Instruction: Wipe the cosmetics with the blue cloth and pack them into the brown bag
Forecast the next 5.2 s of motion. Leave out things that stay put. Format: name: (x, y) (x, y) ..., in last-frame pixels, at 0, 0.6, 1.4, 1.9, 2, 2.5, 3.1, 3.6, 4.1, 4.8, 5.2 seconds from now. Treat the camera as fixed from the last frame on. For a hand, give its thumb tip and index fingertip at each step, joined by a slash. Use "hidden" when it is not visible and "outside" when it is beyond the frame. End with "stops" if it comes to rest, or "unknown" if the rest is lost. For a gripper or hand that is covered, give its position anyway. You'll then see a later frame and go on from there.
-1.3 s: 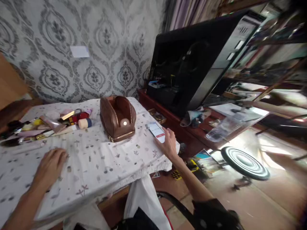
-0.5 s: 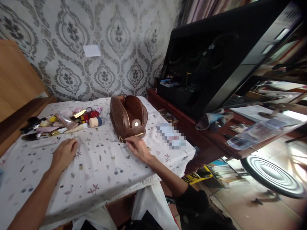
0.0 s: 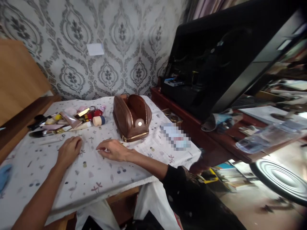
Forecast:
left hand: (81, 141)/(82, 143) (101, 129)/(101, 132) (105, 132)/(106, 135) (103, 137)/(103, 141) (103, 137)/(104, 142) (103, 136)/(103, 141) (103, 135)/(101, 141) (101, 130)/(102, 129) (103, 123)/(102, 114) (105, 112)/(102, 109) (107, 113)/(104, 110)
right hand: (99, 152)/(96, 151) (99, 143)/(98, 145) (99, 144)/(100, 147) (99, 149)/(99, 152) (99, 148)/(100, 151) (97, 145)/(99, 148) (97, 142)/(101, 147) (99, 139)/(101, 143) (102, 137)/(101, 143) stops

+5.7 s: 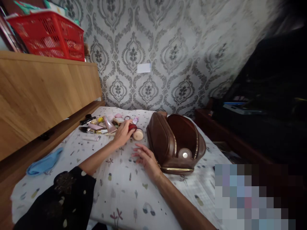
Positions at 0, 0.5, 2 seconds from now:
red cream jar with rose-gold lid: (132, 128) (129, 147) (128, 148)
left hand: (133, 129)/(133, 121) (125, 137)/(128, 137) (112, 135)/(116, 129)
right hand: (138, 150)/(135, 145) (129, 153)/(133, 140) (128, 154)/(129, 142)

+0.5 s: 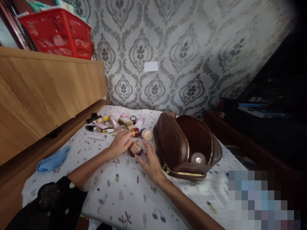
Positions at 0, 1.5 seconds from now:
left hand: (132, 139)/(135, 138) (118, 135)/(121, 129)

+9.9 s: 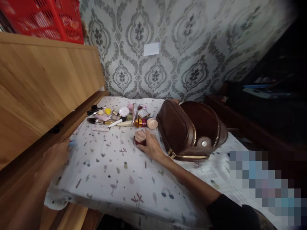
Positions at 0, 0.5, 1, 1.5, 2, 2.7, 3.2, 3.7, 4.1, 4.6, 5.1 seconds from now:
red cream jar with rose-gold lid: (140, 138) (142, 140) (144, 142) (141, 142) (142, 143) (145, 143) (143, 142) (144, 141) (143, 141) (145, 140) (147, 135)
blue cloth: (71, 144) (149, 139) (141, 135) (133, 139) (140, 136) (141, 135) (136, 138) (134, 140) (134, 142) (135, 141) (137, 137)
left hand: (73, 143)/(76, 141) (148, 145)/(151, 135) (142, 137)/(139, 138) (133, 130)/(132, 136) (144, 146)/(142, 137) (143, 143)/(144, 135) (140, 137)/(141, 133) (137, 135)/(140, 132) (137, 135)/(139, 134) (139, 137)/(138, 137) (139, 136)/(138, 134)
right hand: (138, 145)/(142, 130) (139, 146)/(141, 139) (137, 146)/(143, 139) (137, 149)/(139, 136) (139, 150)/(141, 138) (139, 146)/(141, 139) (139, 149)/(143, 136) (140, 144)/(143, 135) (141, 144)/(142, 138) (142, 141)/(143, 136) (152, 131)/(149, 136)

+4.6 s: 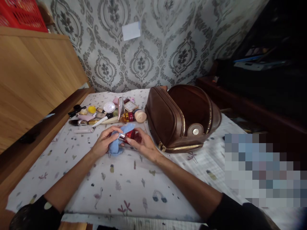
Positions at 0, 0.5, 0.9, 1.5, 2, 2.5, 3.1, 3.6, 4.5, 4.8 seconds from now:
red cream jar with rose-gold lid: (130, 136) (131, 130) (135, 138) (135, 130) (130, 134) (128, 133) (136, 138) (133, 142) (128, 145) (124, 145)
blue cloth: (118, 140) (119, 134) (130, 130) (121, 132) (118, 137) (117, 135) (120, 143) (120, 142) (120, 141) (118, 140)
left hand: (120, 134)/(121, 134) (121, 133)/(121, 130) (123, 137)/(130, 128) (121, 135)/(123, 127) (118, 131)/(123, 126) (125, 135)/(123, 125) (123, 135)/(127, 135) (122, 135)/(124, 136) (122, 135)/(124, 136) (119, 132)/(121, 135)
right hand: (126, 139)/(128, 132) (135, 126)/(134, 131) (129, 133)/(132, 131) (139, 124)/(130, 131) (131, 132)/(129, 131) (127, 138)/(131, 131) (128, 143)/(132, 131) (126, 147)/(127, 138) (124, 148)/(125, 137) (125, 149)/(124, 141)

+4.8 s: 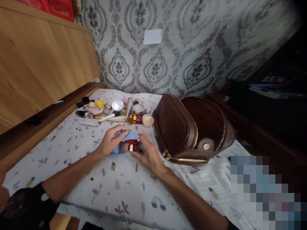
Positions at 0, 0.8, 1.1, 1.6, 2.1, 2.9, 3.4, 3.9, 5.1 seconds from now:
red cream jar with rose-gold lid: (130, 145) (132, 141) (133, 143) (129, 145) (127, 146) (127, 148) (129, 150) (126, 153) (128, 150)
blue cloth: (125, 139) (121, 139) (122, 141) (121, 138) (121, 141) (117, 141) (122, 144) stops
left hand: (128, 131)/(128, 134) (128, 132)/(130, 133) (127, 132)/(128, 135) (126, 129)/(125, 132) (128, 131)/(123, 138) (124, 137)/(126, 136) (130, 139)/(132, 138) (128, 142)/(129, 140) (128, 138)/(129, 138)
right hand: (130, 149)/(130, 141) (130, 148)/(135, 132) (129, 149)/(136, 138) (130, 152)/(128, 140) (129, 150)/(131, 138) (127, 158)/(128, 142) (130, 155)/(129, 133) (128, 159)/(128, 141) (129, 157)/(128, 139)

